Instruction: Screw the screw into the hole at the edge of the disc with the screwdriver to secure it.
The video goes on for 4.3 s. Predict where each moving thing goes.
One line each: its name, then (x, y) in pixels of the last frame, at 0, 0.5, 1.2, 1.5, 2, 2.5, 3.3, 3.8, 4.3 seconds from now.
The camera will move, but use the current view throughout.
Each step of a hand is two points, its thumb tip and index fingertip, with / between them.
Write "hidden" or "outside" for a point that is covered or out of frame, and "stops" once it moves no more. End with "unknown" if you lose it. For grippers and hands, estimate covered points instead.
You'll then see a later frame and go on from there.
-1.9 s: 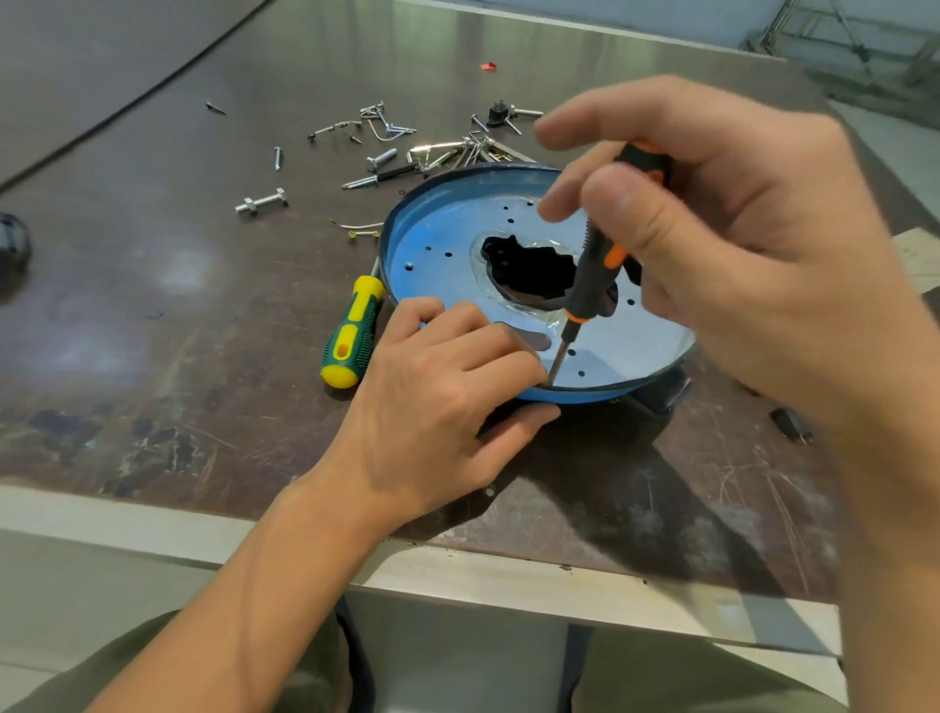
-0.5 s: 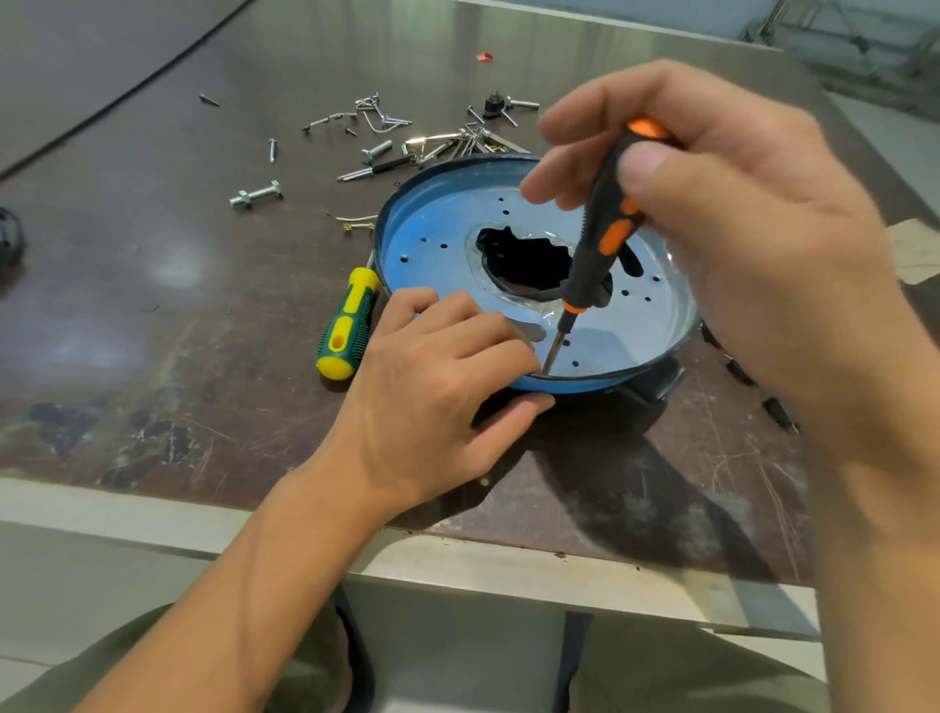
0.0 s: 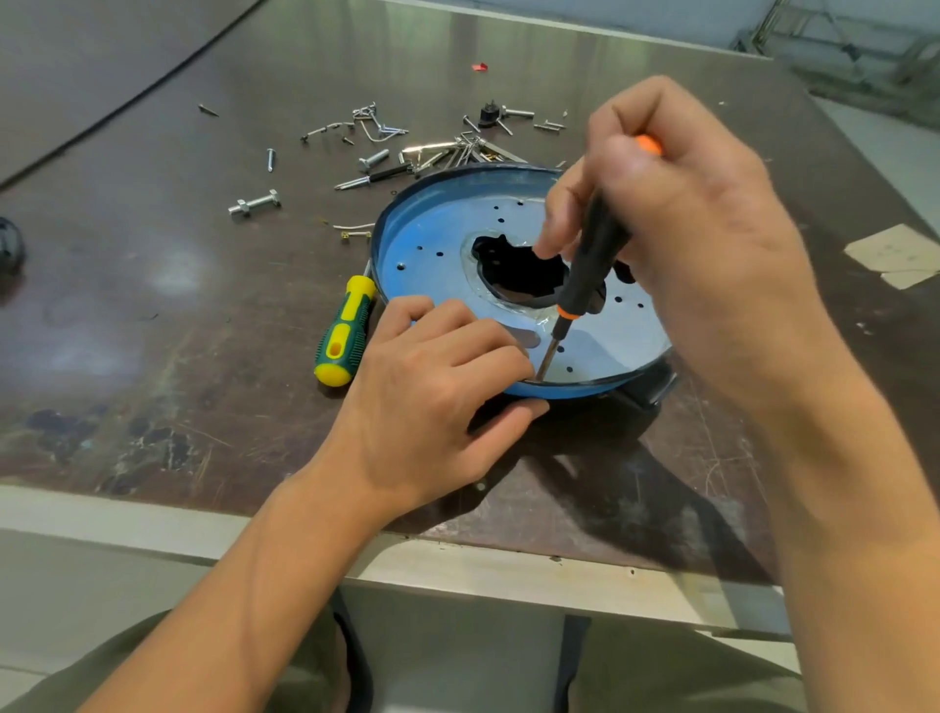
black and orange screwdriver: (592, 257) (588, 259) (580, 258) (548, 262) (580, 258) (595, 255) (599, 261) (583, 264) (593, 266)
right hand: (593, 155)/(588, 175) (549, 183)/(555, 166) (554, 191)/(569, 176) (566, 184)/(512, 195) (618, 145)/(551, 158) (666, 123)/(575, 150) (600, 172)/(593, 163) (601, 175)/(565, 165) (598, 156)/(568, 180)

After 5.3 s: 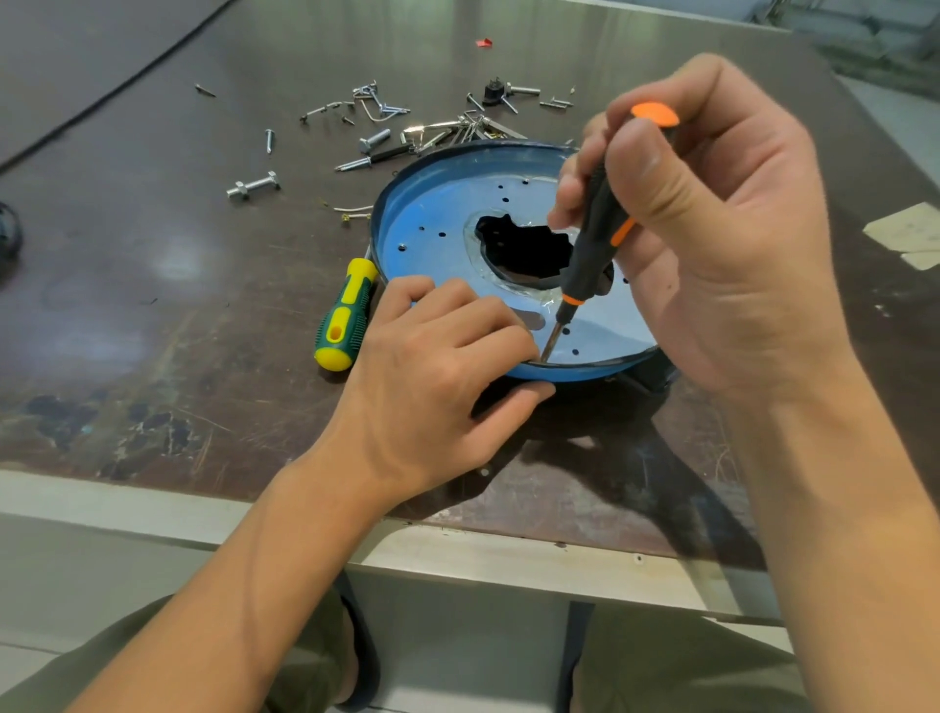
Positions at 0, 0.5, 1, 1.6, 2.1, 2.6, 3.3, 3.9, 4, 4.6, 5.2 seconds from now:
black and orange screwdriver: (601, 232) (592, 239) (607, 237) (604, 241) (594, 236) (563, 234) (600, 241) (591, 236) stops
right hand: (595, 147)/(613, 141) (592, 143)/(586, 142) (579, 145)/(607, 143) (597, 117)/(596, 138) (610, 113)/(570, 130) (584, 123)/(535, 136) (589, 147)/(602, 142) (605, 132)/(583, 132) (632, 125)/(561, 120) (635, 132)/(573, 123) (577, 159)/(588, 143)

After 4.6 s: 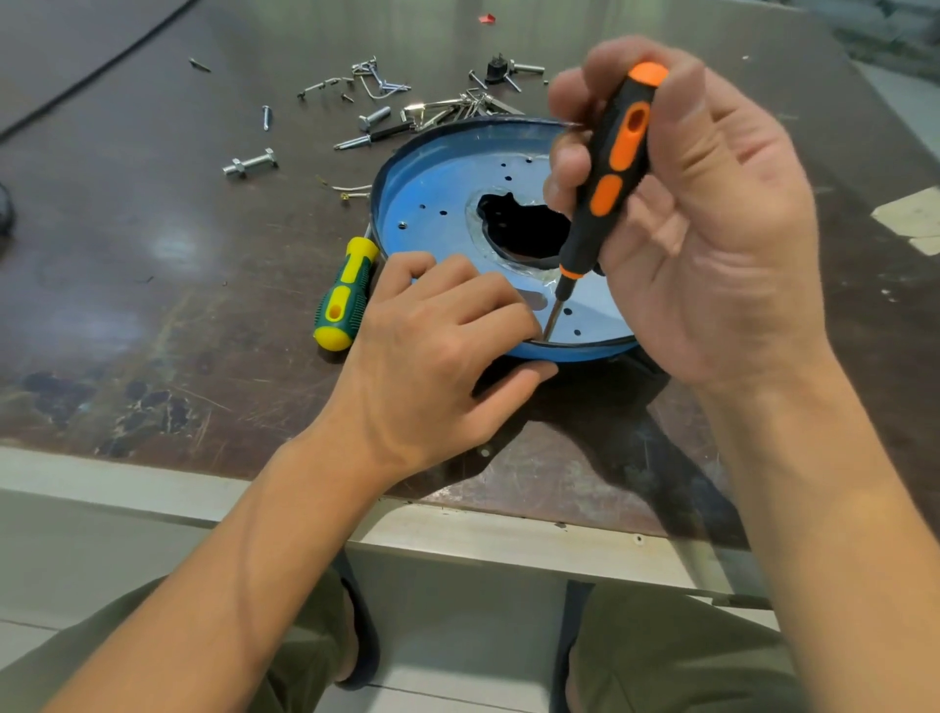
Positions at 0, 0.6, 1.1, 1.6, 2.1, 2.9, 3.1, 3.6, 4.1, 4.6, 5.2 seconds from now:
black and orange screwdriver: (598, 206) (595, 209) (586, 209) (587, 210) (597, 211) (636, 212) (656, 206) (885, 208) (725, 232) (716, 322) (715, 328)
blue metal disc with black rim: (529, 238) (528, 237) (528, 238) (529, 238) (530, 239) (531, 238) (533, 237) (521, 252) (520, 261) (511, 265) (504, 259)
left hand: (549, 354)/(520, 333) (546, 352)/(517, 331) (549, 352)/(517, 332) (548, 352)/(515, 332) (549, 352)/(516, 335) (552, 351)/(527, 337) (554, 357)/(536, 342) (414, 356)/(470, 355) (518, 395)/(556, 388) (341, 322)/(447, 290) (561, 416)/(546, 350)
right hand: (645, 100)/(581, 90) (584, 127)/(596, 109) (602, 107)/(572, 99) (614, 116)/(560, 120) (655, 88)/(558, 111) (612, 103)/(628, 144) (653, 75)/(659, 137) (915, 32)/(932, 108) (657, 218)/(684, 170) (664, 259)/(650, 211) (655, 267)/(647, 196)

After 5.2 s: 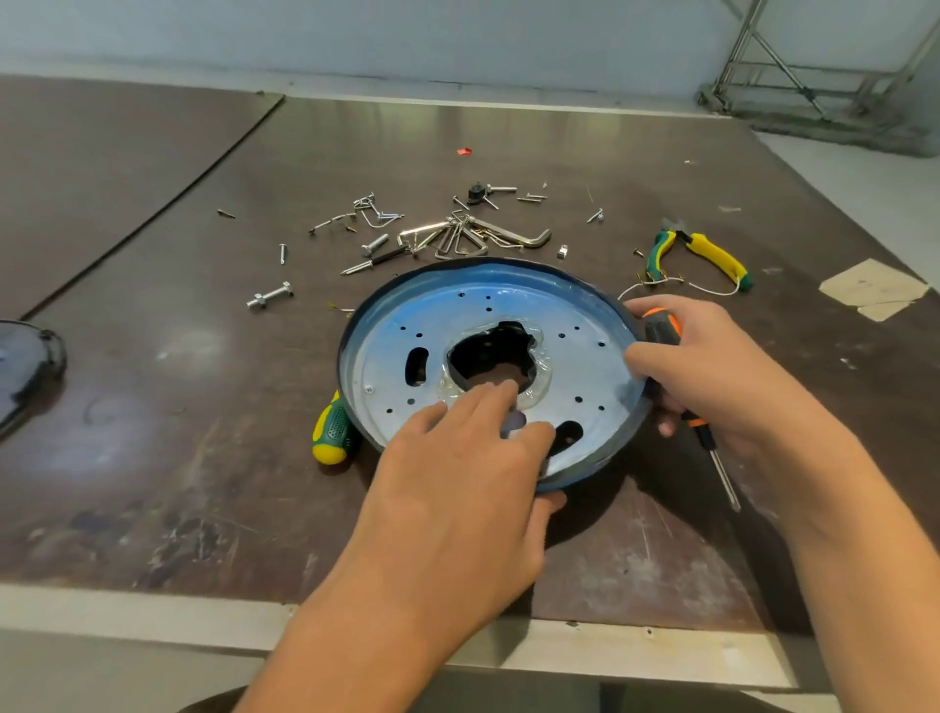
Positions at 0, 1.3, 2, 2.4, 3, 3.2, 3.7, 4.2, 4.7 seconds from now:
black and orange screwdriver: (690, 415) (672, 431) (653, 412) (629, 418) (685, 457) (739, 419) (642, 364) (628, 366) (705, 308)
blue metal disc with black rim: (495, 370) (444, 362) (441, 313) (438, 304) (454, 348) (463, 365) stops
left hand: (559, 516)/(539, 453) (568, 448)/(562, 371) (544, 365)/(575, 343) (532, 356)/(556, 317) (564, 446)/(574, 376) (565, 485)/(576, 424) (567, 474)/(615, 396) (587, 489)/(614, 405) (597, 488)/(578, 438)
right hand: (629, 364)/(613, 302) (586, 351)/(594, 371) (571, 331)/(561, 341) (562, 331)/(541, 332) (582, 416)/(591, 434) (650, 374)/(637, 371) (624, 364)/(608, 326) (610, 364)/(602, 350) (676, 297)/(666, 267)

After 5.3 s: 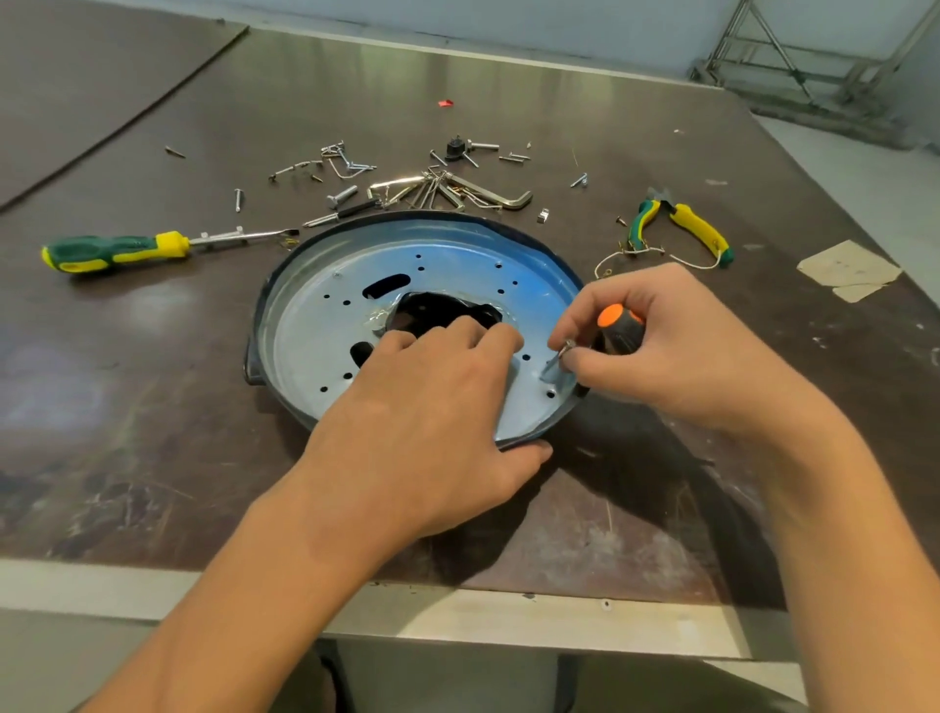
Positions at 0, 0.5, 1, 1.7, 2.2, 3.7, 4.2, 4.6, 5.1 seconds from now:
black and orange screwdriver: (621, 332) (613, 339) (618, 344) (571, 339) (607, 329) (588, 339) (576, 342) (580, 338) (590, 336)
long silver screw: (558, 356) (556, 377) (533, 386) (520, 364) hidden (532, 374) (541, 389) stops
left hand: (569, 434)/(530, 324) (563, 433)/(518, 359) (564, 424)/(511, 361) (561, 425)/(485, 407) (562, 431)/(495, 402) (562, 423)/(513, 382) (559, 424)/(502, 388) (561, 422)/(504, 387) (562, 424)/(510, 383)
right hand: (565, 355)/(552, 355) (563, 370)/(555, 374) (552, 365)/(549, 379) (514, 365)/(526, 365) (548, 347)/(529, 343) (531, 370)/(532, 371) (534, 381)/(532, 372) (524, 372)/(541, 375) (530, 368)/(535, 365)

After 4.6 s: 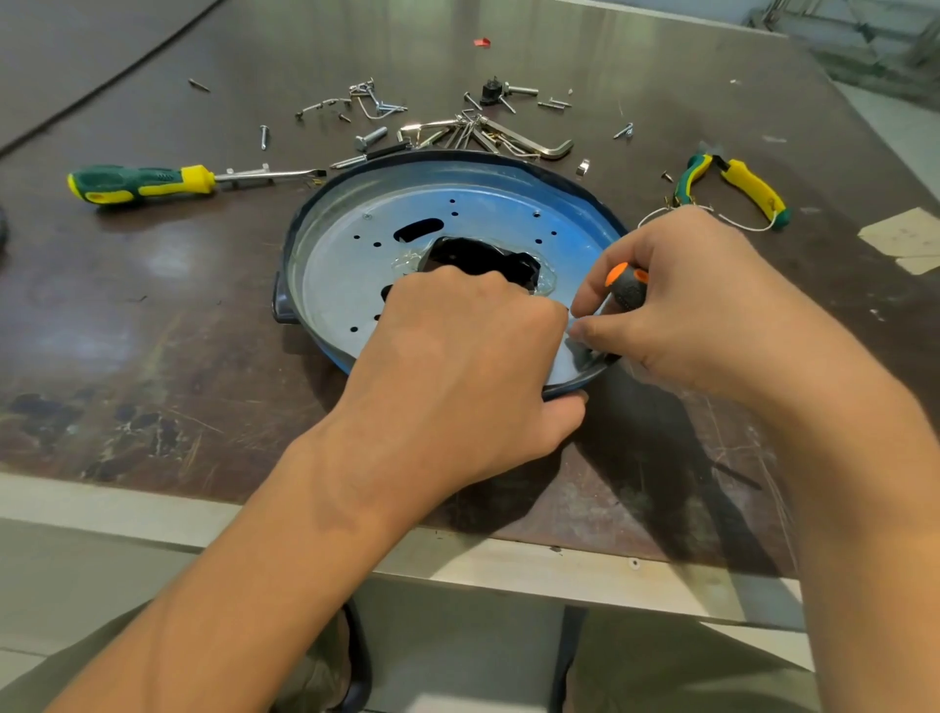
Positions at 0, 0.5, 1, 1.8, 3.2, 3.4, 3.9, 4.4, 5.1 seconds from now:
black and orange screwdriver: (629, 288) (641, 285) (640, 286) (641, 284) (684, 370) (683, 368) (683, 370) (686, 371) (695, 376)
long silver screw: (582, 340) (587, 345) (589, 348) (593, 354) (575, 332) hidden hidden hidden (558, 339)
left hand: (604, 374)/(542, 337) (606, 376)/(549, 333) (602, 376)/(546, 341) (605, 379)/(578, 307) (596, 389)/(602, 348) (605, 380)/(606, 347) (596, 387)/(656, 297) (587, 402)/(632, 328) (601, 344)/(619, 346)
right hand: (563, 323)/(583, 326) (570, 319)/(578, 315) (568, 326)/(577, 316) (560, 332)/(577, 302) (625, 274)/(611, 279) (629, 272)/(612, 280) (629, 270)/(615, 279) (633, 273)/(613, 277) (627, 287)/(617, 292)

